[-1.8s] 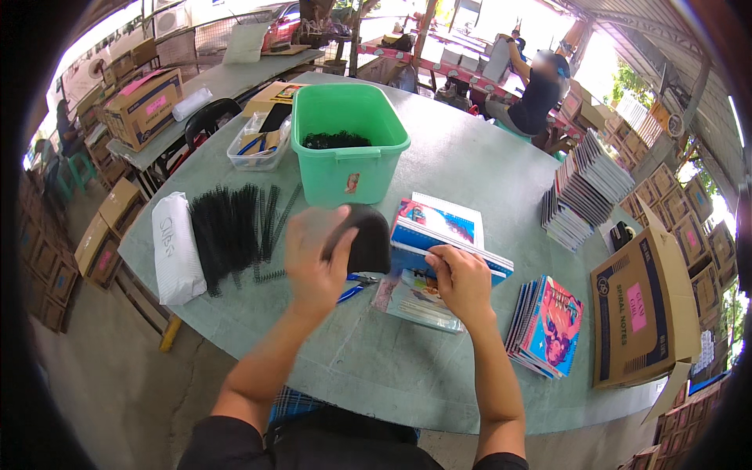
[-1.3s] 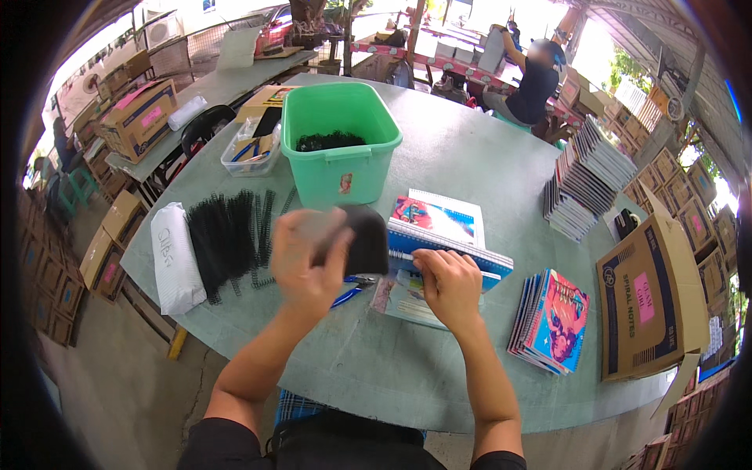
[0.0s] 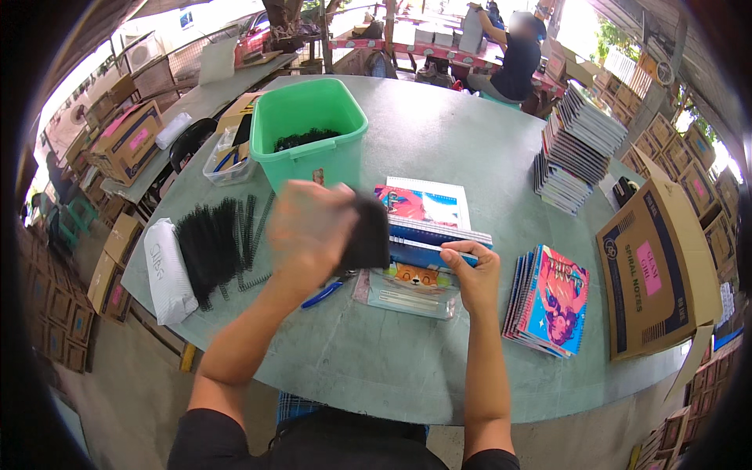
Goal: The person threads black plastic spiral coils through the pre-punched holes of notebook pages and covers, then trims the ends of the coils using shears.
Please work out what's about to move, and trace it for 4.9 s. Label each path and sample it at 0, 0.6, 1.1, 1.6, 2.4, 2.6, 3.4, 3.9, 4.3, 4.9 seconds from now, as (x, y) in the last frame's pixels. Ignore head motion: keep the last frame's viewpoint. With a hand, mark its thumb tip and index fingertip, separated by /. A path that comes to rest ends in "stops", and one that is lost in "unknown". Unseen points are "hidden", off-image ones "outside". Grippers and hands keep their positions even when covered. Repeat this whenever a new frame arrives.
black rubber pad: (362, 233) (395, 283) (417, 281) (415, 332) stops
blue-handled shears: (327, 290) (327, 290) (327, 290) (327, 290) (327, 290) (327, 290) (329, 286) (329, 252) stops
blue and pink notebook: (425, 256) (420, 251) (413, 248) (402, 251) (412, 262) (404, 252) (386, 257) (366, 252) stops
black spiral coil: (394, 240) (396, 227) (394, 228) (391, 235) (401, 249) (403, 236) (374, 243) (361, 228) stops
left hand: (368, 241)/(371, 224) (396, 237)/(402, 223) (418, 253)/(424, 238) (426, 313)/(424, 293) (434, 260)/(429, 244) (464, 269)/(466, 256) (318, 300)/(327, 279) (339, 269)/(343, 266) (339, 258)/(332, 251) (342, 260)/(328, 258)
right hand: (439, 253)/(443, 249) (446, 249)/(443, 246) (476, 239)/(439, 247) (446, 255)/(446, 232) (453, 265)/(449, 254) (450, 271)/(448, 268) (395, 264)/(397, 238) (356, 237)/(335, 221) (350, 235)/(342, 222) (355, 236)/(357, 223)

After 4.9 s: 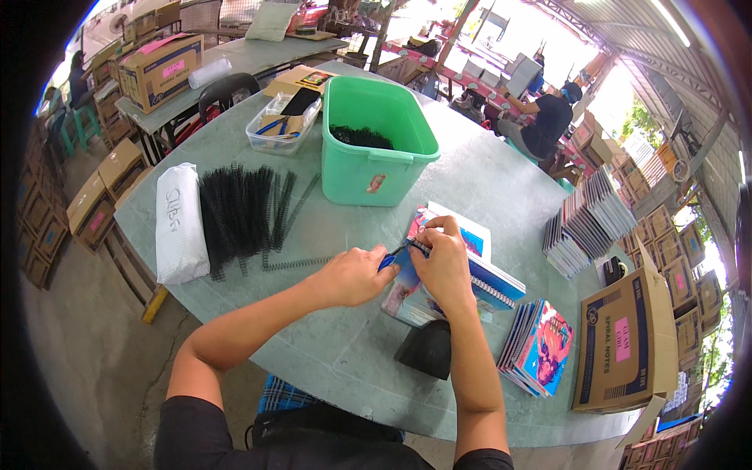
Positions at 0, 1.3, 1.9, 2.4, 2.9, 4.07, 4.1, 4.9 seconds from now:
blue-handled shears: (390, 257) (399, 253) (353, 305) stops
blue and pink notebook: (421, 271) (428, 272) (564, 284) (546, 352) (547, 341) stops
blue and pink notebook: hidden hidden (444, 274) (444, 274) (444, 274) (446, 280) (446, 280) (428, 278)
black spiral coil: (422, 248) (431, 248) (598, 290) (524, 336) (524, 327) hidden hidden hidden
black spiral coil: (303, 262) (303, 262) (303, 262) (303, 262) (293, 223) (363, 260) (363, 261) (373, 252)
left hand: (397, 270)/(376, 263) (401, 270)/(387, 261) (323, 274)/(322, 252) (274, 256)/(273, 242) (285, 244)/(280, 240) (408, 258)/(401, 248) (408, 259)/(401, 250) (401, 256)/(393, 253)
right hand: (414, 251)/(418, 240) (420, 250)/(426, 236) (581, 315)/(599, 296) (528, 322)/(532, 316) (517, 330)/(530, 311) (413, 255)/(425, 248) (413, 255)/(425, 247) (406, 262)/(407, 248)

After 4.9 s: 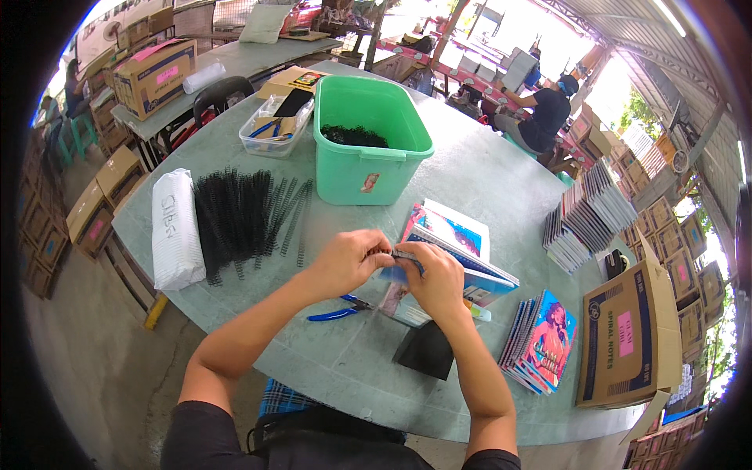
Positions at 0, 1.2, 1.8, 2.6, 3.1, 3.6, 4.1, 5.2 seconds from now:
black rubber pad: (427, 349) (427, 349) (427, 349) (424, 350) (407, 284) (398, 337) (389, 348) (416, 240)
blue and pink notebook: (425, 277) (429, 281) (440, 277) (436, 276) (434, 273) (434, 279) (434, 275) (445, 277)
black spiral coil: (367, 253) (375, 250) (375, 244) (383, 241) (379, 236) (391, 248) (379, 249) (394, 242)
left hand: (395, 256)/(387, 253) (398, 246)/(388, 256) (377, 248)/(377, 234) (427, 336)/(434, 313) (390, 266)/(411, 250) (401, 308)/(409, 288) (389, 256)/(388, 245) (405, 257)/(416, 236)
right hand: (401, 261)/(401, 248) (411, 263)/(405, 246) (407, 253)/(413, 244) (427, 263)/(434, 256) (451, 275)/(455, 270) (426, 279)/(431, 255) (405, 269)/(410, 252) (459, 272)/(464, 265)

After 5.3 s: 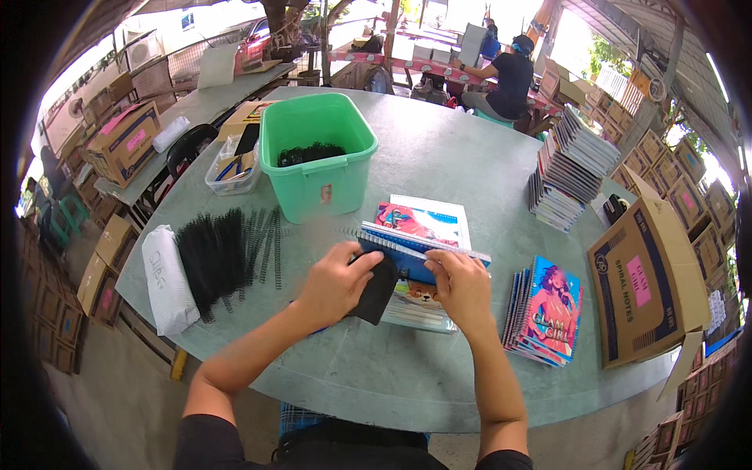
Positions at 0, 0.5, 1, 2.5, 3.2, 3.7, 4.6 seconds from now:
black rubber pad: (372, 289) (387, 286) (407, 268) (385, 296) (372, 357) (354, 297) (395, 269)
blue and pink notebook: (414, 262) (415, 266) (430, 271) (420, 269) (382, 272) (386, 267) (419, 275)
black spiral coil: (338, 239) (349, 244) (363, 240) (339, 249) (334, 254) (341, 244) (355, 242)
left hand: (365, 267)/(371, 250) (359, 265)/(367, 247) (386, 272)/(400, 251) (373, 278)/(379, 256) (379, 343)/(387, 328) (355, 293)/(360, 272) (383, 255)/(388, 237)
right hand: (429, 264)/(433, 260) (421, 269)/(421, 264) (454, 277)/(456, 269) (404, 268)/(413, 261) (371, 262)/(382, 260) (393, 262)/(395, 252) (439, 268)/(439, 262)

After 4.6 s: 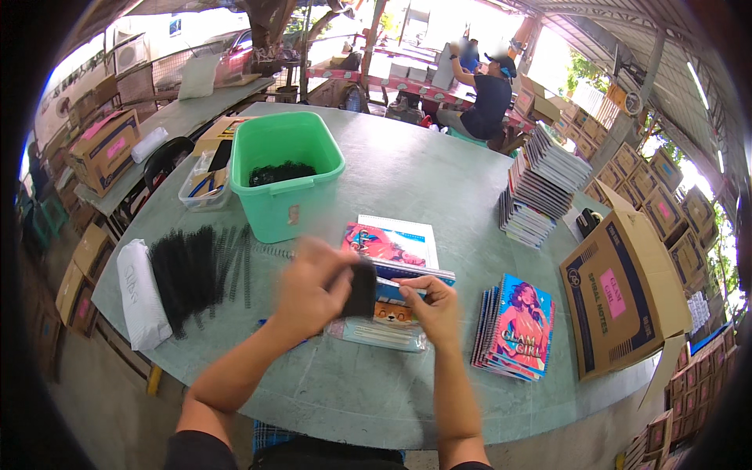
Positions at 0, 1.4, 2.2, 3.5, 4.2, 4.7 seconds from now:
black rubber pad: (353, 289) (348, 384) (371, 354) (350, 362) stops
black spiral coil: (317, 262) (322, 274) (331, 270) (327, 276) (333, 278) (336, 276)
left hand: (343, 275)/(348, 257) (374, 298)/(372, 283) (367, 344)/(376, 318) (378, 296)/(380, 284) (376, 289)/(381, 276) (391, 294)/(391, 278)

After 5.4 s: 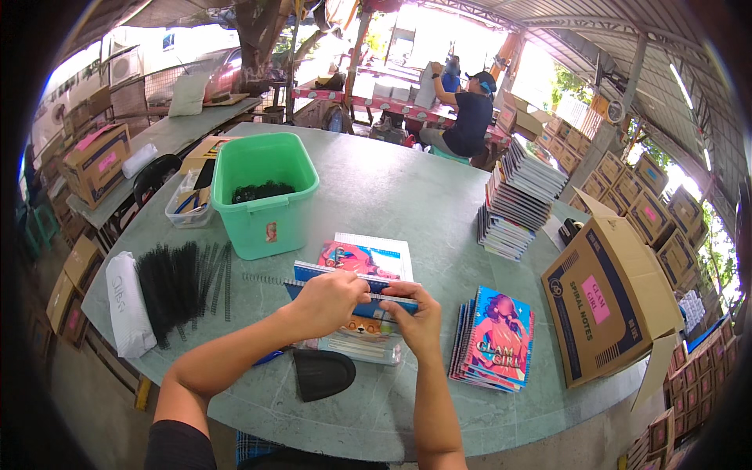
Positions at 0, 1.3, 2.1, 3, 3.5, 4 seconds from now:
blue-handled shears: (270, 355) (270, 355) (270, 355) (275, 341) (277, 334) (281, 295)
blue and pink notebook: (353, 301) (347, 303) (345, 302) (340, 298) (321, 295) (317, 300)
black spiral coil: (320, 288) (329, 289) (336, 289) (342, 287) (301, 272) (308, 274)
left hand: (366, 307)/(362, 293) (373, 305)/(364, 290) (381, 302)/(373, 288) (385, 321)/(388, 306) (271, 349)/(274, 329) (285, 306)/(288, 304)
right hand: (380, 303)/(387, 293) (379, 303)/(382, 293) (385, 302)/(382, 297) (385, 314)/(388, 308) (296, 280)/(295, 268) (306, 280)/(283, 269)

